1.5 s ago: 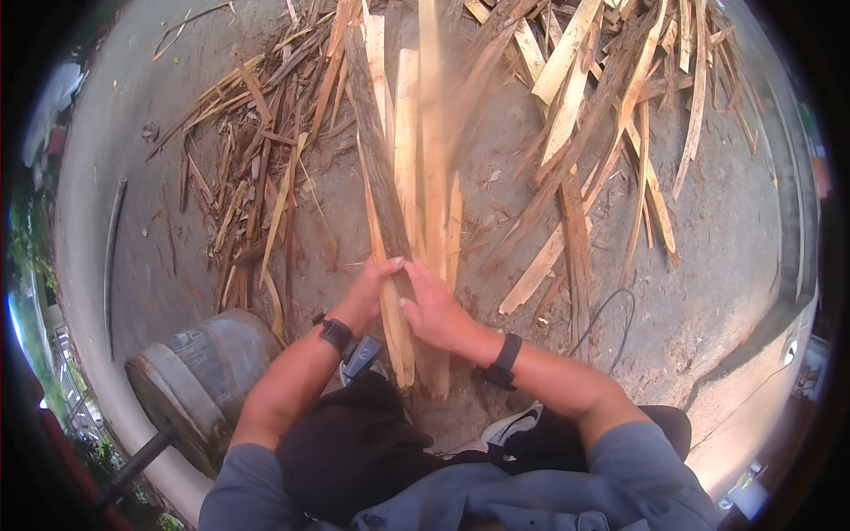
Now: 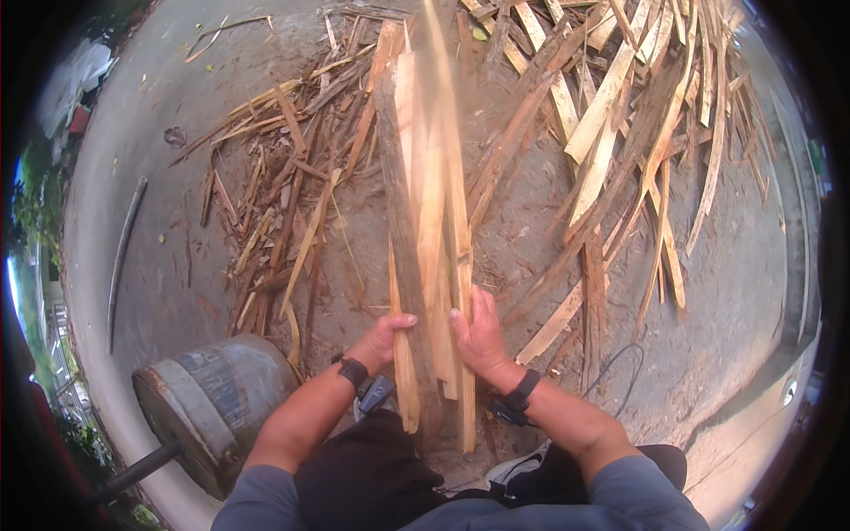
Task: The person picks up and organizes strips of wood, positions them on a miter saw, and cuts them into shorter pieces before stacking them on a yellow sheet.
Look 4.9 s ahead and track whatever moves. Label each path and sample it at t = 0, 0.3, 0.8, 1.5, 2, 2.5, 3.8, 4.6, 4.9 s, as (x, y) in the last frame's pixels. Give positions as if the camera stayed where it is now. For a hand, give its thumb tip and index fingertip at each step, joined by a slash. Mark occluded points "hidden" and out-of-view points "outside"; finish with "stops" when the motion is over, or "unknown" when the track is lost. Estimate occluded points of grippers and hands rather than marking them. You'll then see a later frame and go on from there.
bundle of wood strips: (416, 219) (420, 239) (412, 240) (408, 238) (419, 225) (426, 225) (425, 215) (431, 227) (438, 233)
long pale wood strip: (456, 206) (420, 225) (402, 238) (394, 234) (401, 221) (419, 224) (417, 221) (428, 188) (431, 193)
thin short wood strip: (487, 294) (487, 294) (487, 294) (472, 297) (587, 103) hidden hidden hidden hidden
brown bark-covered wood strip: (509, 135) (509, 135) (509, 135) (509, 135) (509, 135) (509, 135) (415, 210) (460, 240) (463, 255)
left hand: (411, 317)/(430, 310) (413, 311)/(431, 306) (402, 317)/(423, 311) (392, 318)/(418, 313) (407, 318)/(430, 312) (422, 320)/(438, 317) (426, 311)/(441, 307) (454, 305)/(461, 295) (451, 301)/(465, 295)
right hand: (452, 311)/(463, 280) (438, 327)/(442, 289) (430, 335)/(427, 300) (461, 354)/(461, 328) (560, 202)/(560, 188) (488, 162)/(496, 134) (457, 339)/(466, 292) (454, 342)/(482, 299) (455, 353)/(489, 292)

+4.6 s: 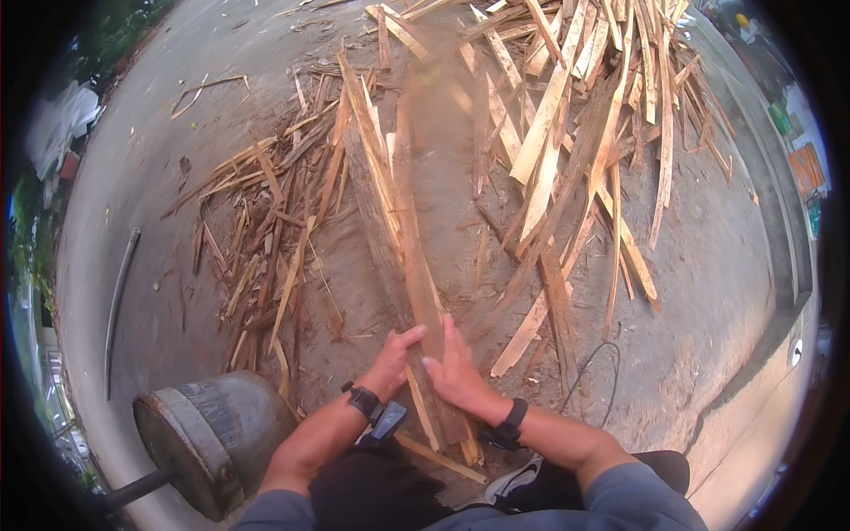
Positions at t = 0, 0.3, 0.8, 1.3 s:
bundle of wood strips: (394, 259) (399, 262) (420, 322) (437, 377)
brown bark-covered wood strip: (418, 265) (419, 277) (436, 338) (458, 395)
left hand: (423, 326)/(430, 318) (418, 322)/(433, 317) (409, 312)/(427, 312) (418, 380)/(443, 373)
right hand: (427, 360)/(449, 319) (425, 366)/(451, 309) (459, 388)/(451, 348) (496, 452)/(490, 423)

